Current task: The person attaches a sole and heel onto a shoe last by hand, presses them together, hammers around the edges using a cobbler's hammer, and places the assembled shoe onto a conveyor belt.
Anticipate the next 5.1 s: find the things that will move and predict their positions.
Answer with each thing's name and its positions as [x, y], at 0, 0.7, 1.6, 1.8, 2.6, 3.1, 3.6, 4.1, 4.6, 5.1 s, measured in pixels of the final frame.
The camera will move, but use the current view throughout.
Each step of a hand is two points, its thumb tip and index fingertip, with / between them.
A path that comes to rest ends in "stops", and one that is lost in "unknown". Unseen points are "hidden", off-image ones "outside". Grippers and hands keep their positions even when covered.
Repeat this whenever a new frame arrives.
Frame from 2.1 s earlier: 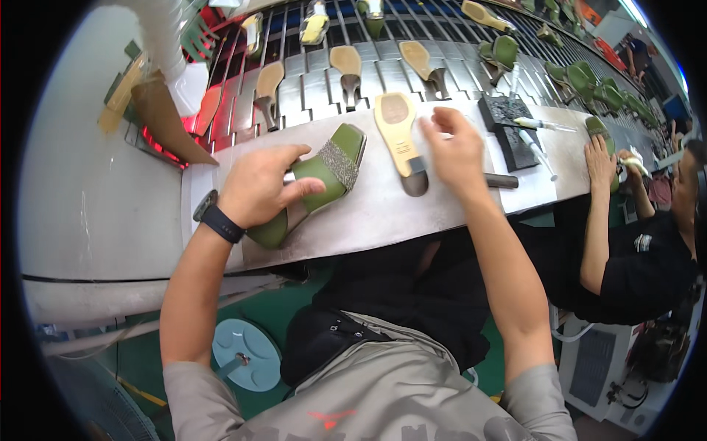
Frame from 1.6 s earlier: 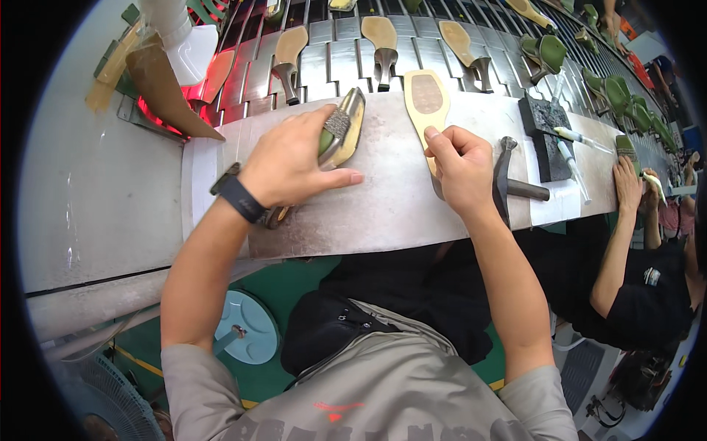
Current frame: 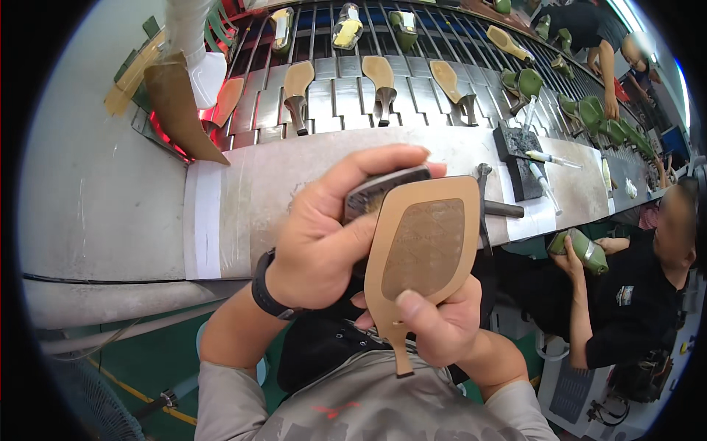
green shoe last with metallic upper: [370, 198] [363, 207] [368, 226] [373, 228] [396, 208] [396, 179] [330, 228] [326, 221] [358, 178] [363, 176]
tan sole with metallic heel: [418, 259] [402, 260] [419, 259] [425, 262] [455, 208] [450, 202] [352, 284] [302, 277] [351, 229] [364, 227]
left hand: [390, 204]/[407, 138] [409, 289]/[415, 173] [413, 235]/[435, 180] [421, 245]/[436, 174] [406, 105]/[450, 107] [414, 190]/[432, 108] [300, 231]/[317, 206] [280, 220]/[278, 196] [328, 228]/[329, 200] [335, 227]/[345, 206]
right hand: [409, 289]/[380, 285] [403, 287]/[380, 295] [411, 279]/[392, 290] [418, 278]/[396, 285] [456, 188]/[422, 196] [459, 195]/[428, 201] [360, 298]/[376, 301] [324, 275]/[349, 275] [365, 229]/[374, 218] [383, 229]/[394, 219]

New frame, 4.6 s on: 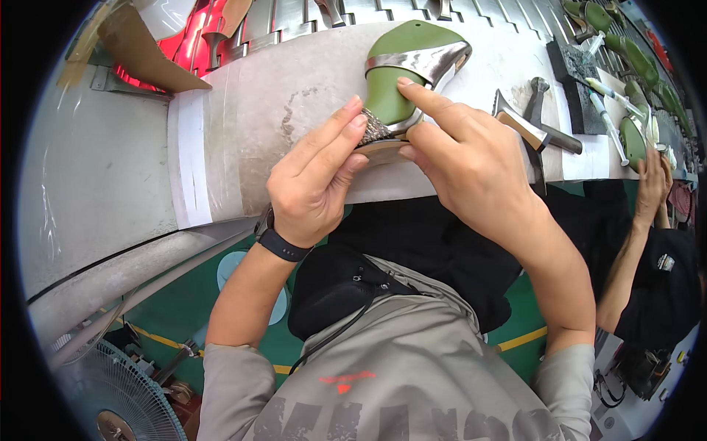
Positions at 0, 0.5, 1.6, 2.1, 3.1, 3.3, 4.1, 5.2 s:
green shoe last with metallic upper: [403, 83] [408, 81] [505, 67] [468, 89] [462, 83] [459, 82] [426, 126] [442, 120]
tan sole with metallic heel: [392, 149] [412, 144] [489, 86] [450, 142] [462, 138] [460, 137] [457, 108] [479, 92]
left hand: [363, 148]/[365, 113] [373, 148]/[387, 119] [503, 92]/[546, 50] [417, 132]/[430, 96] [426, 130]/[414, 117] [429, 132]/[413, 120] [372, 52]/outside [445, 28]/[443, 11]
right hand: [414, 150]/[427, 137] [435, 150]/[450, 139] [427, 139]/[434, 133] [485, 172]/[505, 128] [485, 141]/[500, 111] [480, 139]/[497, 111] [504, 119]/[479, 140] [463, 167]/[477, 105]

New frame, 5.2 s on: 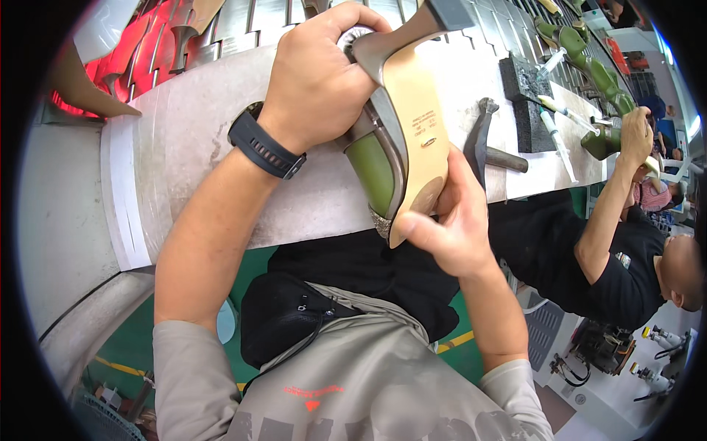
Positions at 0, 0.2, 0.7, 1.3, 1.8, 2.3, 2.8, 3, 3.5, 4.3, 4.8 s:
green shoe last with metallic upper: [376, 154] [373, 153] [343, 197] [352, 168] [342, 170] [345, 181] [354, 182] [357, 181] [354, 189] [355, 186] [348, 165]
tan sole with metallic heel: [418, 121] [418, 119] [385, 207] [394, 213] [376, 174] [379, 178] [406, 174] [407, 168] [409, 173] [408, 157] [399, 124]
left hand: [385, 49]/[386, 29] [385, 47]/[386, 29] [399, 134]/[399, 106] [365, 60]/[400, 104] [341, 56]/[395, 109] [394, 90]/[396, 102] [430, 49]/[411, 78] [427, 56]/[412, 75] [435, 56]/[416, 74] [432, 67]/[408, 70] [366, 72]/[349, 34]
right hand: [397, 207]/[416, 132] [395, 202]/[423, 128] [404, 283]/[464, 122] [441, 274]/[387, 238] [417, 193]/[357, 187] [410, 179]/[360, 175] [419, 96]/[453, 133] [416, 101]/[447, 130] [378, 120]/[387, 113] [384, 146]/[385, 110] [351, 111]/[369, 85]

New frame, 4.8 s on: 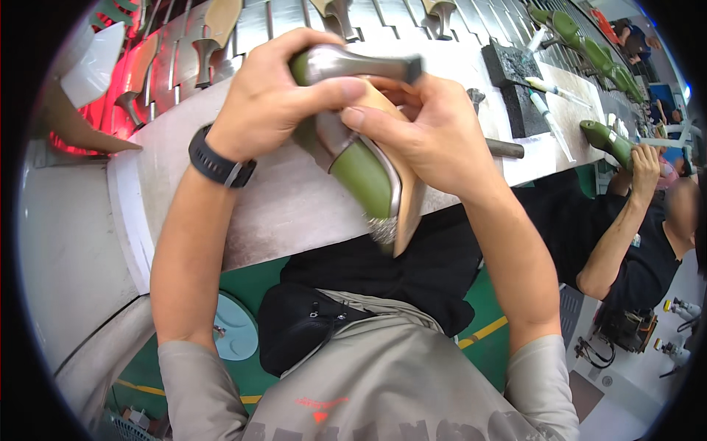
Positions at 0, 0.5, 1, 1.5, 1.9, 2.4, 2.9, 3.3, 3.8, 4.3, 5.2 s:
green shoe last with metallic upper: [353, 160] [320, 157] [320, 159] [310, 160] [335, 151] [337, 150] [357, 140] [376, 141] [382, 139] [387, 139] [390, 141]
tan sole with metallic heel: [392, 121] [334, 189] [331, 209] [335, 228] [346, 191] [350, 197] [361, 194] [382, 204] [396, 186] [395, 175] [413, 153]
cobbler's hammer: [495, 146] [495, 146] [495, 146] [495, 146] [495, 146] [495, 146] [495, 146] [495, 146] [495, 146] [475, 170] [439, 239]
left hand: [358, 82]/[342, 49] [332, 223]/[308, 149] [340, 219]/[311, 155] [342, 220]/[317, 166] [340, 212]/[323, 136] [353, 214]/[342, 146] [354, 211]/[352, 142] [383, 237]/[370, 156] [369, 182]/[359, 143] [376, 185]/[389, 91] [367, 205]/[385, 92]
right hand: [351, 114]/[364, 91] [343, 198]/[329, 127] [330, 209]/[349, 172] [336, 196]/[347, 162] [362, 180]/[344, 127] [362, 187]/[352, 140] [373, 184]/[368, 121] [392, 182]/[380, 112] [404, 153]/[403, 79] [474, 156]/[465, 124] [397, 250]/[404, 215]

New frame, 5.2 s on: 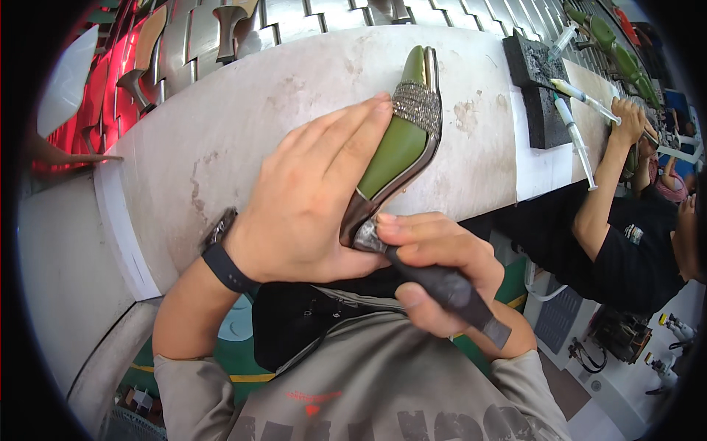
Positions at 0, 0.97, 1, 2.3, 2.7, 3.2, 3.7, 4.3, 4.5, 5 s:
green shoe last with metallic upper: [392, 154] [398, 158] [400, 154] hidden [485, 189] [314, 326] [314, 251] [309, 214] [307, 210] [316, 209]
tan sole with metallic heel: [420, 171] [424, 173] [423, 166] outside [575, 153] [467, 347] [365, 207] [358, 181] [361, 185] [371, 183]
cobbler's hammer: [440, 284] [434, 299] [434, 292] [501, 134] [591, 342] [640, 309] [427, 377] [468, 339] [493, 298] [456, 200]
left hand: [363, 223]/[389, 95] [374, 237]/[403, 107] [373, 235]/[399, 104] [496, 122]/outside [543, 173]/[585, 24] [457, 268]/[592, 243] [390, 281]/[363, 257] [368, 278]/[363, 269] [366, 280]/[368, 275] [376, 292]/[378, 293]
right hand: [393, 285]/[404, 247] [404, 266]/[422, 231] [402, 260]/[418, 225] [488, 92]/[475, 85] outside/[631, 351] unknown

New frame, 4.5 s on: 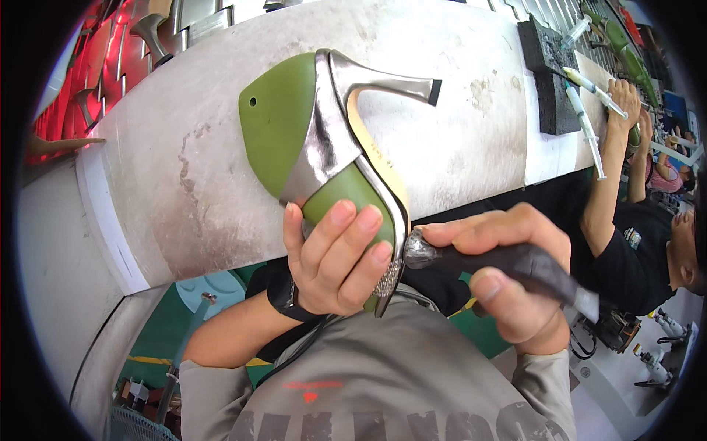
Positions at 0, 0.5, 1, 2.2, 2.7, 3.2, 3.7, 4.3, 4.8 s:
green shoe last with metallic upper: [320, 171] [326, 175] [326, 168] [318, 164] [182, 138] outside outside outside outside
tan sole with metallic heel: [373, 149] [378, 147] [377, 153] [370, 152] [213, 256] outside outside outside outside
cobbler's hammer: [508, 265] [471, 155] [485, 142] [563, 295] [474, 107] stops
left hand: [378, 247]/[384, 240] [387, 260]/[394, 258] [381, 247]/[385, 242] [389, 245]/[375, 236] [131, 300]/[115, 169] [304, 69]/[305, 23] [332, 150]/[341, 112] unknown
right hand: [470, 272]/[465, 240] [436, 141]/[422, 138] [521, 88]/[473, 82] [636, 315]/[621, 281] [473, 172]/[482, 125] outside outside [475, 19]/outside [508, 21]/[501, 14]

